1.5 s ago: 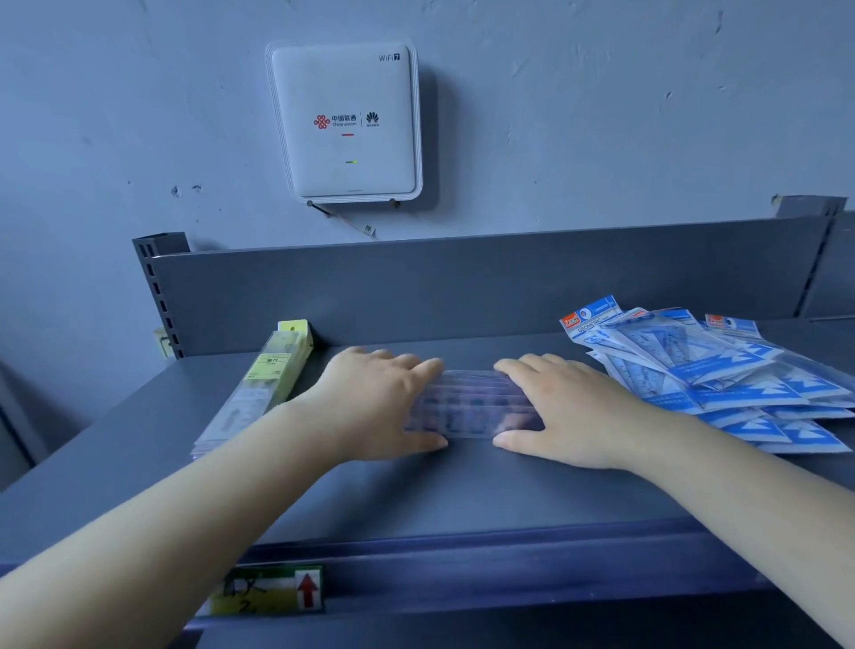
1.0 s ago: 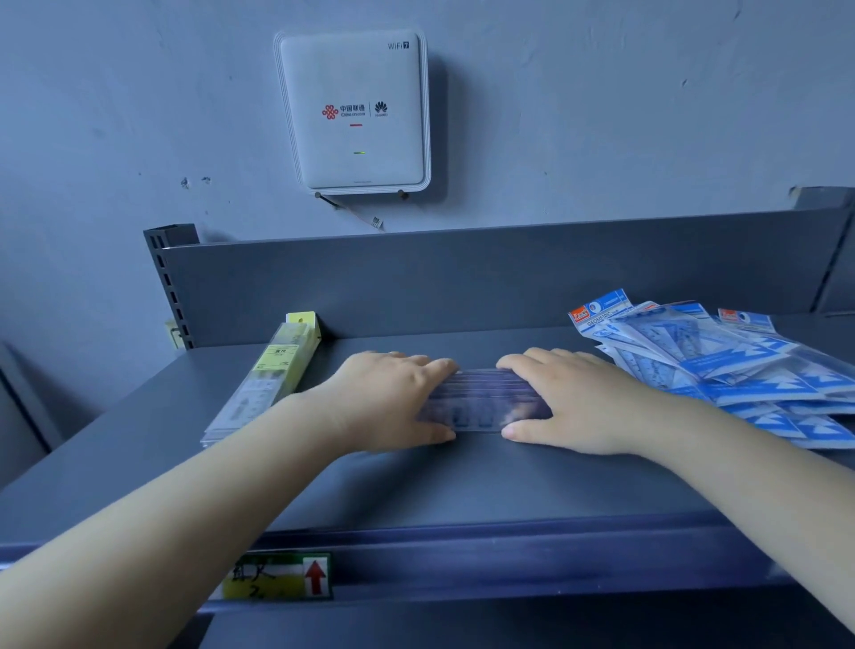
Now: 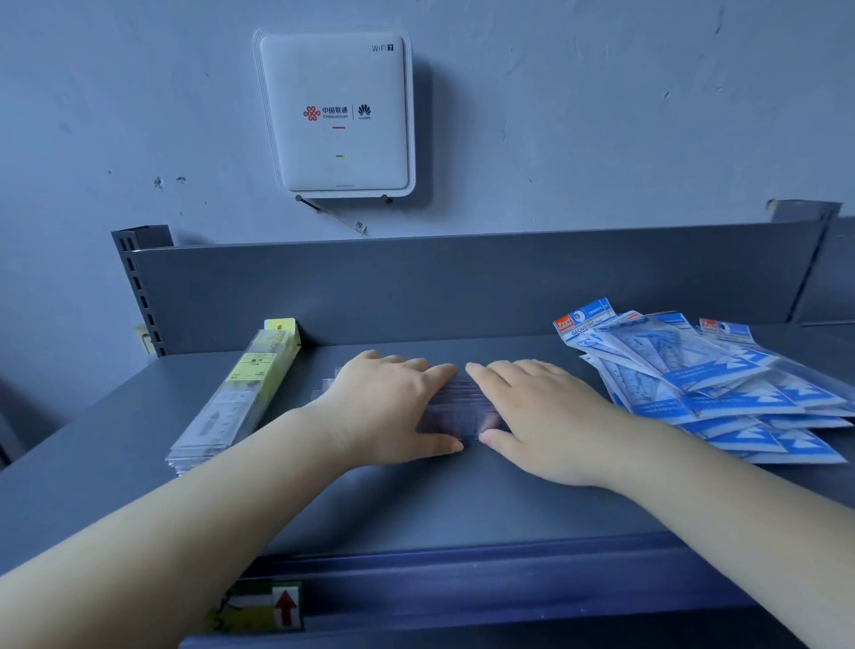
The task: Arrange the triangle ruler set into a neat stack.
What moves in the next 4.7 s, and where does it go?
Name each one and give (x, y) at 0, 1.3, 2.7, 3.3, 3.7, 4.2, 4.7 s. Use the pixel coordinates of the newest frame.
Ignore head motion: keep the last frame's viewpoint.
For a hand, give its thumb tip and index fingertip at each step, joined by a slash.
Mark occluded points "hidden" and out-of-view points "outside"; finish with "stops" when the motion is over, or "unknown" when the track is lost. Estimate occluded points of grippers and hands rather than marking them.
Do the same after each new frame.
bundle of clear purple straight rulers: (461, 407) (441, 286) (487, 322) (485, 340) (442, 348) (440, 366) (440, 366)
left hand: (476, 432)/(463, 359) (410, 273)/(345, 194) (505, 305)/(464, 216) (487, 381)/(477, 295) (440, 356)/(453, 357) (444, 322)/(430, 281) (667, 360)/(648, 305)
right hand: (471, 419)/(458, 351) (452, 335)/(455, 280) (471, 348)/(506, 236) (474, 405)/(506, 300) (432, 379)/(429, 340) (460, 342)/(471, 285) (681, 366)/(664, 306)

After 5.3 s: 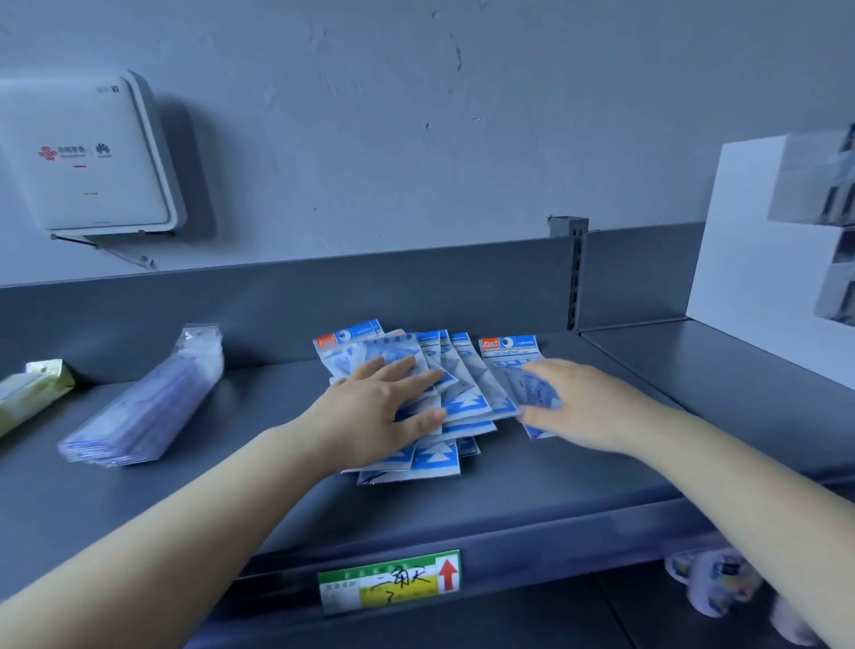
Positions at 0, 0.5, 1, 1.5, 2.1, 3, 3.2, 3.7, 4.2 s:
pile of blue triangle ruler packs: (407, 399) (407, 399) (407, 399) (407, 399) (393, 407) (410, 410) (414, 406) (430, 409) (418, 361)
single blue triangle ruler pack: (525, 384) (532, 383) (543, 376) (445, 333) (393, 360) (426, 358) (426, 357) (442, 358) (435, 315)
left hand: (442, 410)/(444, 365) (450, 431)/(456, 372) (444, 421)/(454, 369) (446, 412)/(452, 351) (338, 375)/(329, 350) (366, 370)/(364, 339) (358, 339)/(376, 353) (385, 361)/(399, 364) (420, 351)/(402, 313)
right hand: (511, 406)/(517, 370) (524, 419)/(555, 423) (548, 403)/(558, 364) (454, 354)/(468, 298) (410, 351)/(405, 344) (434, 387)/(458, 319) (441, 382)/(436, 349) (449, 402)/(435, 360) (434, 367)/(431, 279)

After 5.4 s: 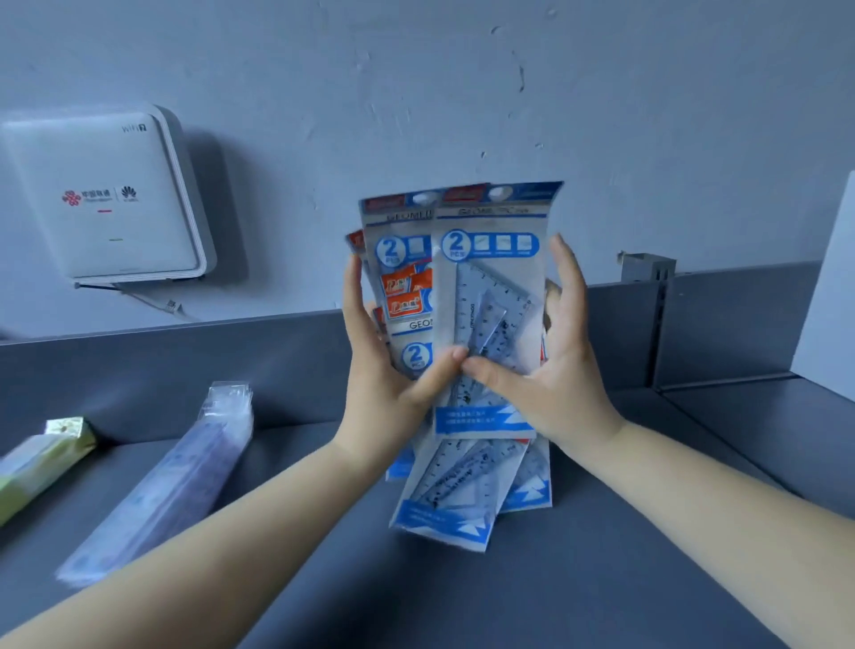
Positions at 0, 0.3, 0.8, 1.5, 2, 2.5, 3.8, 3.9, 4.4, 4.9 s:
pile of blue triangle ruler packs: (457, 361) (461, 395) (471, 375) (471, 375) (463, 375) (470, 379) (483, 382) (483, 362) (472, 390) (486, 400)
single blue triangle ruler pack: (492, 312) (494, 344) (483, 331) (398, 328) (439, 339) (456, 332) (480, 390) (480, 377) (474, 394) (487, 412)
left hand: (457, 346)/(367, 254) (487, 425)/(377, 284) (480, 430)/(377, 301) (474, 405)/(468, 373) (451, 437)/(431, 332) (470, 385)/(393, 296) (496, 408)/(451, 323) (496, 398)/(436, 308) (486, 404)/(440, 325) (497, 401)/(436, 321)
right hand: (454, 357)/(543, 225) (464, 392)/(538, 277) (483, 419)/(488, 364) (481, 389)/(498, 341) (493, 405)/(499, 338) (464, 417)/(551, 295) (472, 435)/(516, 327) (472, 426)/(521, 316) (463, 442)/(500, 323) (469, 432)/(515, 327)

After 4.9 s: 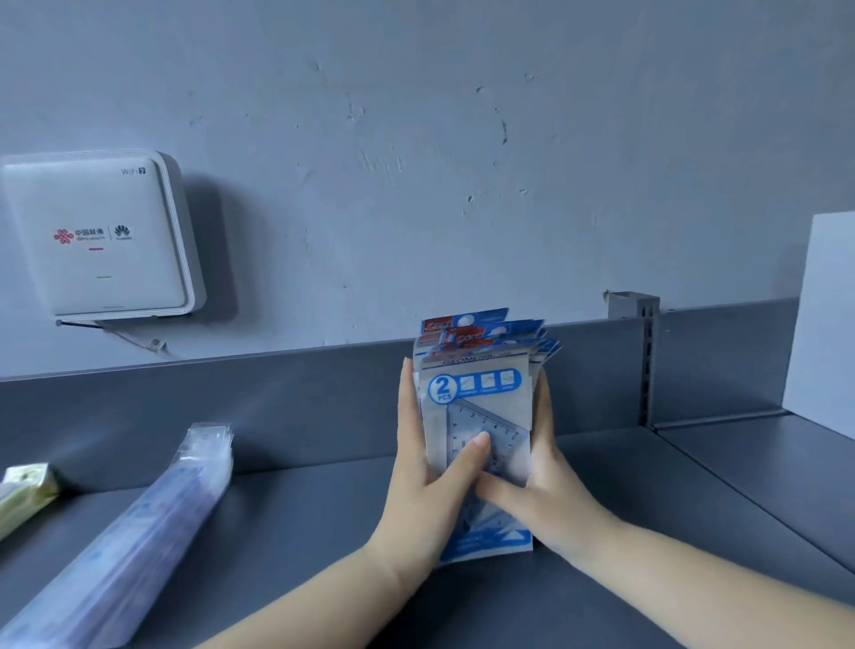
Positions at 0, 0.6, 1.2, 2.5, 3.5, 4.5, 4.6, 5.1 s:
pile of blue triangle ruler packs: (477, 438) (479, 439) (475, 432) (468, 431) (477, 437) (450, 446) (444, 450) (435, 478)
single blue triangle ruler pack: (478, 451) (482, 451) (478, 443) (469, 441) (479, 451) (453, 439) (445, 440) (433, 457)
left hand: (488, 437)/(425, 356) (492, 439)/(414, 339) (487, 446)/(416, 364) (487, 471)/(405, 374) (481, 435)/(410, 345) (458, 464)/(438, 401) (447, 457)/(438, 424) (421, 447)/(422, 422)
right hand: (460, 473)/(504, 362) (467, 466)/(507, 351) (458, 487)/(520, 358) (464, 499)/(515, 371) (468, 470)/(505, 350) (451, 493)/(469, 379) (442, 486)/(452, 395) (430, 460)/(445, 419)

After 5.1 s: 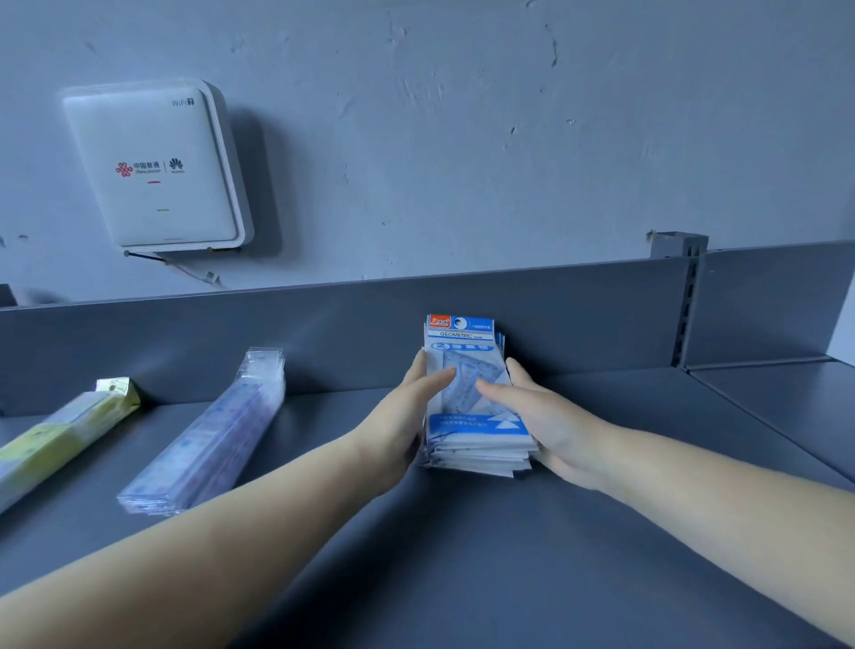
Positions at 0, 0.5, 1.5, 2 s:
single blue triangle ruler pack: (470, 380) (465, 368) (463, 363) (455, 366)
left hand: (459, 371)/(460, 349) (434, 351)/(414, 335) (462, 435)/(445, 377) (446, 472)/(429, 368)
right hand: (468, 381)/(481, 349) (474, 361)/(479, 341) (472, 418)/(493, 354) (489, 475)/(490, 370)

